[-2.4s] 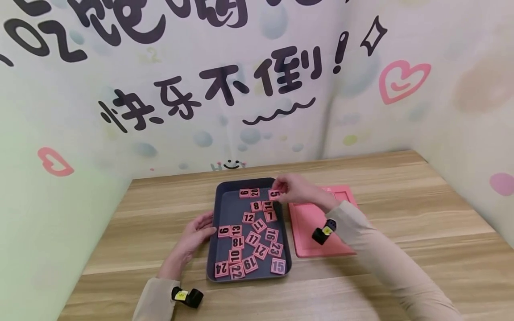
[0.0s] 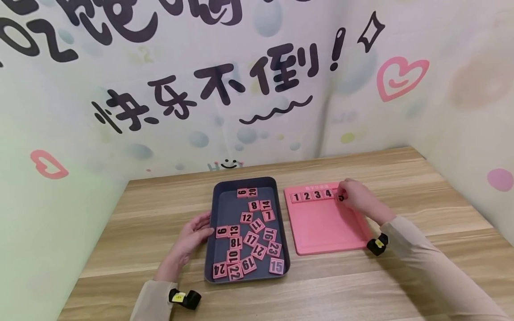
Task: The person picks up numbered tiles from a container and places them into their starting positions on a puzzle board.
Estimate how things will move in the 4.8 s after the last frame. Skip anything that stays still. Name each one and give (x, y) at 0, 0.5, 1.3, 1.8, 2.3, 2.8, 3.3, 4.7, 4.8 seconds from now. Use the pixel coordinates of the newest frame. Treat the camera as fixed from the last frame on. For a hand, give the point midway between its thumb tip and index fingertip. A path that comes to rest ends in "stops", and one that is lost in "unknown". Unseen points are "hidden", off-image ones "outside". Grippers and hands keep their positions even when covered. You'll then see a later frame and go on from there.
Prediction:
pink number 6 tile: (222, 232) (222, 232) (222, 232) (222, 232) (222, 232) (222, 232) (230, 209) (300, 209) (300, 209)
right hand: (340, 199) (341, 197) (324, 186) (253, 197) (220, 224) (220, 234) (230, 212) (300, 213) (300, 214)

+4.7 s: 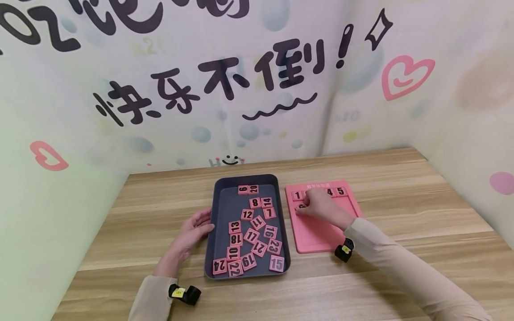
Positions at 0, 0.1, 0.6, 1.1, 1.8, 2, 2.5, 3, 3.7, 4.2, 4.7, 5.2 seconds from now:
pink number 7 tile: (269, 212) (269, 212) (269, 212) (269, 212) (268, 213) (269, 214) (268, 212) (267, 207) (311, 206) stops
right hand: (301, 211) (302, 212) (303, 211) (299, 206) (264, 209) (263, 211) (265, 212) (264, 207) (306, 207) (313, 205) (312, 207) (278, 191)

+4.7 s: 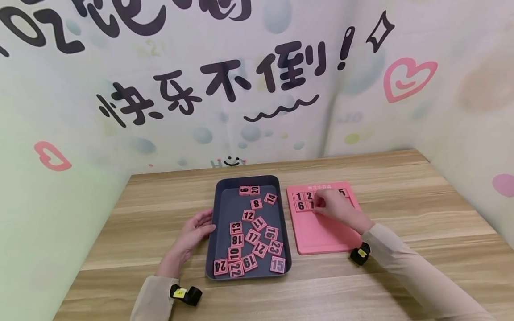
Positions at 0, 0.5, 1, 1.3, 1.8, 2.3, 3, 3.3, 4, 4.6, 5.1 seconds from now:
pink number 8 tile: (256, 204) (256, 204) (256, 204) (256, 204) (256, 204) (281, 193) (326, 212) (328, 213) (330, 210) (323, 204) (323, 203)
right hand: (313, 208) (279, 192) (254, 197) (253, 200) (253, 204) (278, 195) (324, 212) (325, 215) (330, 214) (326, 211) (325, 203)

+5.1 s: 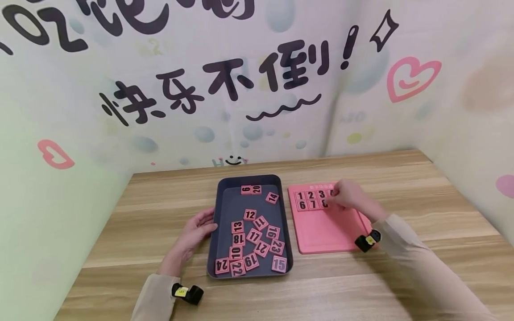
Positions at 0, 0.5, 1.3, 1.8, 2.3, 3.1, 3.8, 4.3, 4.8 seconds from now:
pink number 9 tile: (246, 190) (246, 190) (245, 190) (246, 193) (248, 189) (319, 200) (340, 215) (340, 211) (337, 205)
right hand: (326, 203) (268, 181) (242, 188) (244, 193) (246, 190) (319, 201) (340, 215) (337, 212) (340, 207)

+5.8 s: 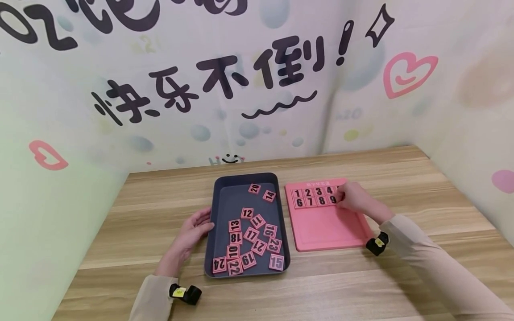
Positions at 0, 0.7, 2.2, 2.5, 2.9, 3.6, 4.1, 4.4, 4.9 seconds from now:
pink number 10 tile: (233, 251) (233, 251) (233, 251) (233, 252) (232, 252) (231, 251) (234, 244) (246, 228) (297, 202)
right hand: (336, 204) (329, 196) (230, 238) (232, 246) (232, 250) (232, 251) (235, 245) (248, 229) (298, 205)

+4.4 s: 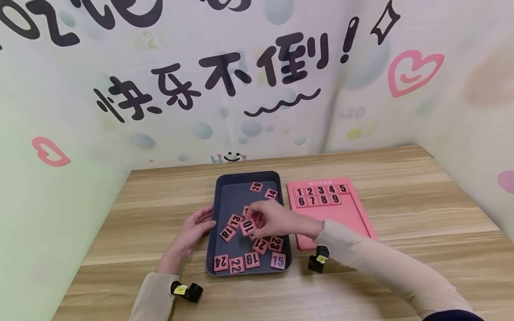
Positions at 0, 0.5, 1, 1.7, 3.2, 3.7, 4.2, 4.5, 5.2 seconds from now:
pink number 10 tile: (248, 226) (300, 201) (344, 194) (347, 198) stops
pink number 11 tile: (261, 219) (261, 219) (261, 219) (261, 219) (261, 219) (260, 219) (258, 218) (262, 211) (307, 214)
right hand: (250, 227) (300, 204) (344, 198) (349, 203) (258, 210) (256, 217) (258, 218) (264, 211) (308, 216)

